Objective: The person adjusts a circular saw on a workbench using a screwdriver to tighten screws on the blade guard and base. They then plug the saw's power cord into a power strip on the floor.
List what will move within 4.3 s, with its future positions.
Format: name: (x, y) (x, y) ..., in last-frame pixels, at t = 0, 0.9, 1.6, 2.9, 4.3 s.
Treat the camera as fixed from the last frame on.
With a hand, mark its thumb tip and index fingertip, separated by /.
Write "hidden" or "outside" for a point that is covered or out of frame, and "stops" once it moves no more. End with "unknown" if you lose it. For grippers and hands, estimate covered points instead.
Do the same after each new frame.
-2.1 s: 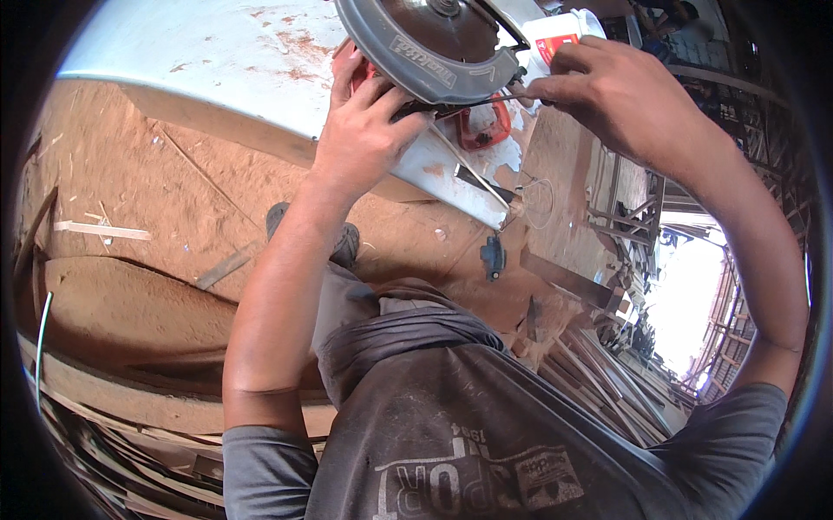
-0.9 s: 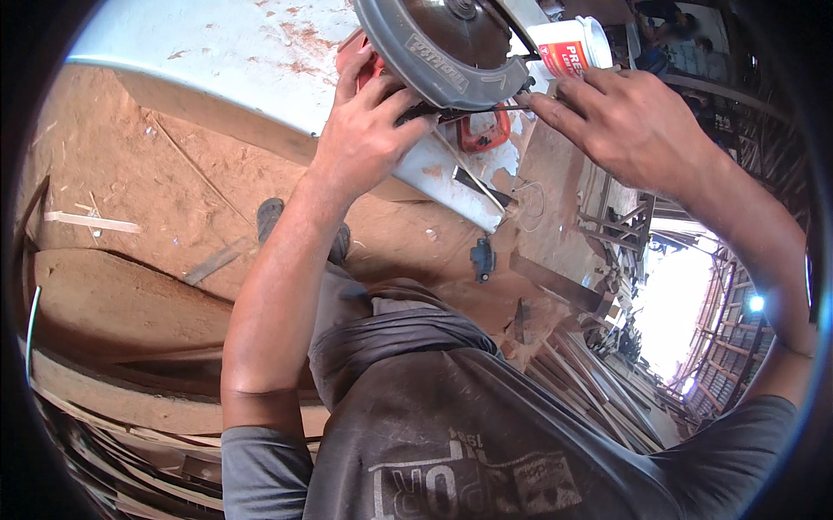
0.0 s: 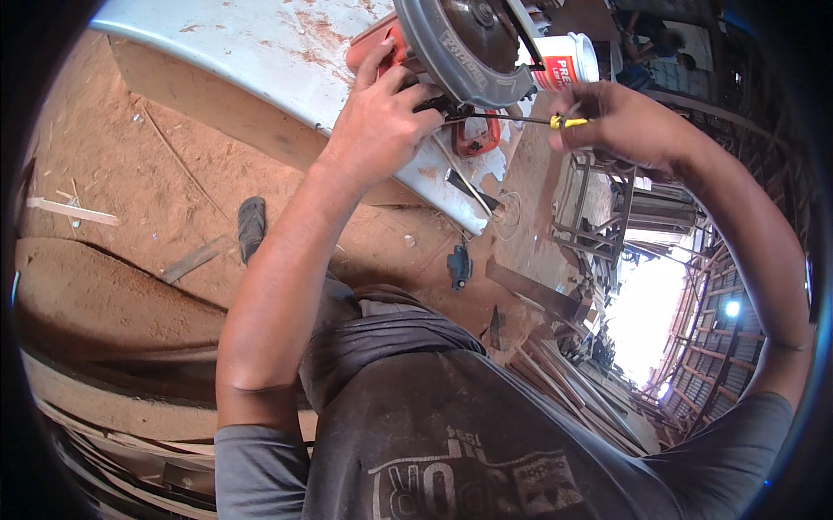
yellow-handled screwdriver: (549, 121) (546, 123) (536, 134) (545, 146) (547, 142)
right hand: (562, 129)/(561, 117) (569, 146)/(562, 120) (548, 139)/(550, 146) (549, 157)/(550, 140) (553, 152)/(545, 130)

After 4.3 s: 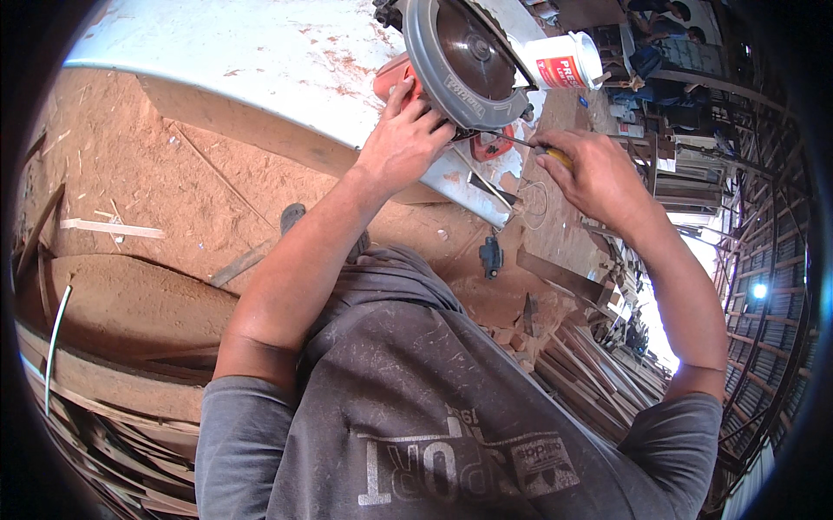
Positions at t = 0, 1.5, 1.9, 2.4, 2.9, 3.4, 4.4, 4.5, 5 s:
red and grey circular saw: (456, 68) (455, 73) (423, 70) (405, 62) (421, 62) (418, 60) (432, 50) stops
yellow-handled screwdriver: (541, 149) (559, 175) (500, 116) (515, 119) stops
left hand: (448, 140)/(451, 127) (443, 146)/(448, 128) (415, 152)/(421, 115) (400, 136)/(402, 114) (407, 121)/(412, 107) (406, 119)/(408, 101) (406, 120)/(431, 85) (407, 115)/(427, 80) (415, 124)/(435, 89)
right hand: (546, 159)/(539, 140) (560, 180)/(555, 170) (504, 127)/(506, 113) (455, 125)/(446, 119) (458, 112)/(453, 102) (449, 112)/(449, 102) (432, 133)/(427, 123) (432, 132)/(428, 124) (441, 137)/(435, 129)

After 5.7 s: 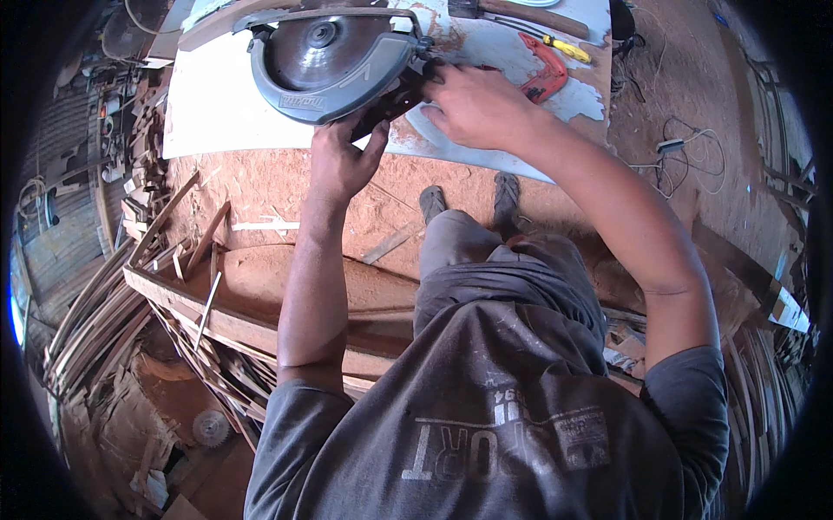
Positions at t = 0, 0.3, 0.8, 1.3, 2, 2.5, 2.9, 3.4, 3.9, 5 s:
red and grey circular saw: (335, 65) (344, 64) (340, 66) (343, 65) (345, 66) (350, 68) (367, 87) (373, 86) (369, 72) (367, 83)
left hand: (382, 123)/(376, 100) (384, 108)/(390, 84) (393, 103)/(390, 85) (411, 118)/(397, 94) (400, 121)/(374, 97) (392, 127)/(379, 103) (390, 125)/(379, 103) (392, 126)/(386, 107) (396, 127)/(387, 114) (356, 122)/(348, 122)
right hand: (435, 106)/(435, 94) (431, 87)/(431, 80) (428, 79)/(431, 68) (424, 83)/(420, 75) (428, 87)/(425, 72) (436, 112)/(427, 97) (439, 114)/(432, 99) (436, 116)/(423, 99) (431, 118)/(427, 103) (436, 111)/(423, 89)

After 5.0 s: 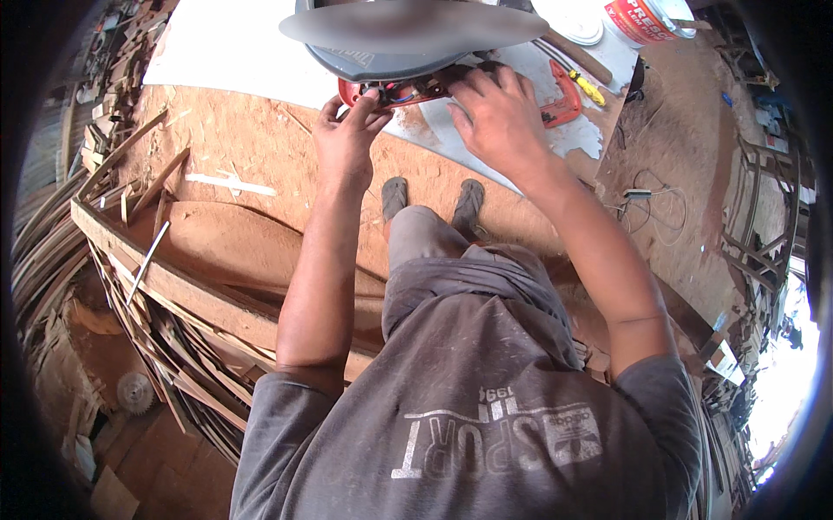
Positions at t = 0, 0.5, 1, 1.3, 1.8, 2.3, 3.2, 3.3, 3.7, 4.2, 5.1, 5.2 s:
red and grey circular saw: (391, 58) (390, 27) (387, 29) (383, 28) (390, 24) (389, 25) (389, 25) (389, 25) (389, 25) (389, 25) (391, 20) (397, 16)
red C-shaped saw handle cover: (566, 104) (566, 104) (566, 104) (566, 104) (545, 116) (539, 98) (560, 54) (570, 81) (512, 171) (420, 130) (350, 96) (351, 96)
left hand: (371, 93)/(358, 91) (422, 116)/(404, 84) (432, 109)/(430, 78) (435, 113)/(431, 76) (444, 136)/(435, 97) (497, 150)/(498, 126) (472, 166)/(466, 146) (482, 169)/(473, 153) (452, 165)/(450, 159) (361, 114)/(355, 105) (390, 85)/(356, 58) (381, 77)/(359, 54)
right hand: (457, 107)/(452, 82) (446, 108)/(452, 82) (463, 102)/(464, 77) (556, 110)/(559, 88) (562, 124)/(544, 99) (545, 122)/(531, 96) (567, 66)/(545, 64) (564, 102)/(549, 93) (512, 149)/(509, 135) (469, 100)/(464, 91) (448, 92)/(481, 67) (464, 88)/(485, 66)

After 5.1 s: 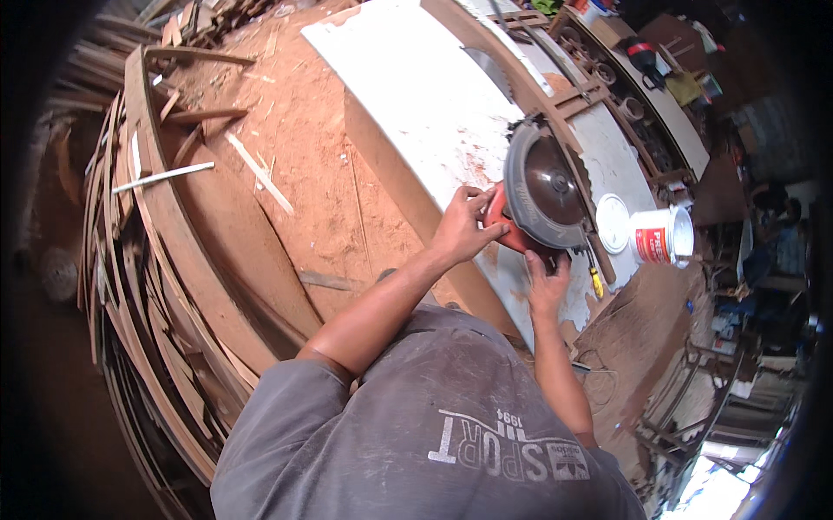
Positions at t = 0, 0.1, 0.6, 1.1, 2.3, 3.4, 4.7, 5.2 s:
red and grey circular saw: (543, 192) (546, 192) (549, 195) (544, 194) (531, 186) (516, 204) (533, 209) (541, 208)
red C-shaped saw handle cover: (510, 231) (513, 233) (526, 237) (517, 246) (476, 222) (526, 219) (520, 241) (528, 245)
small dark screw: hidden hidden hidden hidden (576, 253) (576, 253) (579, 252) (547, 255)
left hand: (507, 227)/(493, 189) (504, 218)/(497, 189) (513, 210)/(504, 190) (502, 189)/(500, 181) (489, 182)/(486, 186) (466, 229)/(469, 243) (490, 234)/(491, 239) (501, 235)/(501, 241)
right hand: (529, 251)/(551, 243) (538, 254)/(553, 244) (562, 255)/(570, 245) (552, 243)/(557, 233) (491, 258)/(503, 234) (519, 213)/(513, 218) (566, 255)/(565, 255) (530, 264)/(532, 257)

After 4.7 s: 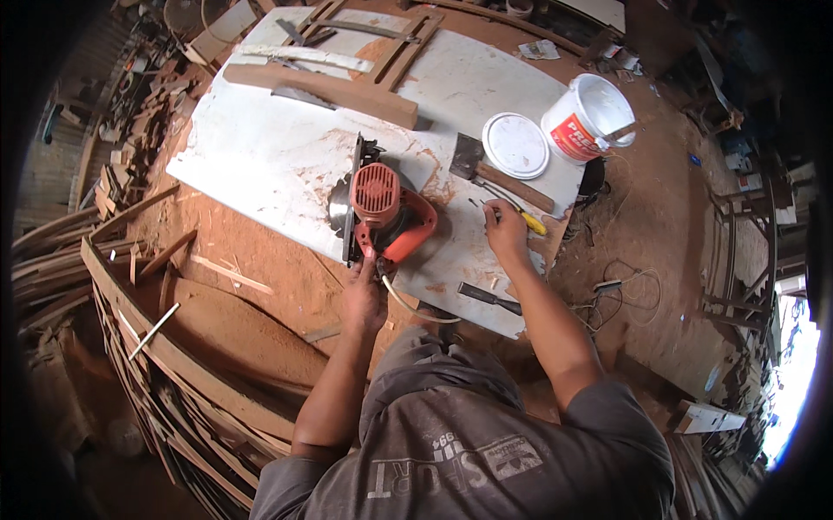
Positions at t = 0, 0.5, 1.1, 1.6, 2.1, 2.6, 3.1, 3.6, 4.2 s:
small dark screw: (484, 204) (392, 258) (389, 260) hidden hidden hidden hidden hidden hidden
small dark screw: (474, 203) (474, 203) (474, 203) (472, 196) (442, 214) (433, 218) (433, 219) hidden hidden
right hand: (482, 209)/(484, 209) (407, 263)/(405, 255) (402, 271)/(396, 261) (471, 198)/(473, 191) (445, 220)/(444, 213) (443, 224)/(440, 215) (442, 227)/(441, 220) (514, 220)/(521, 218) (438, 207)/(439, 199)

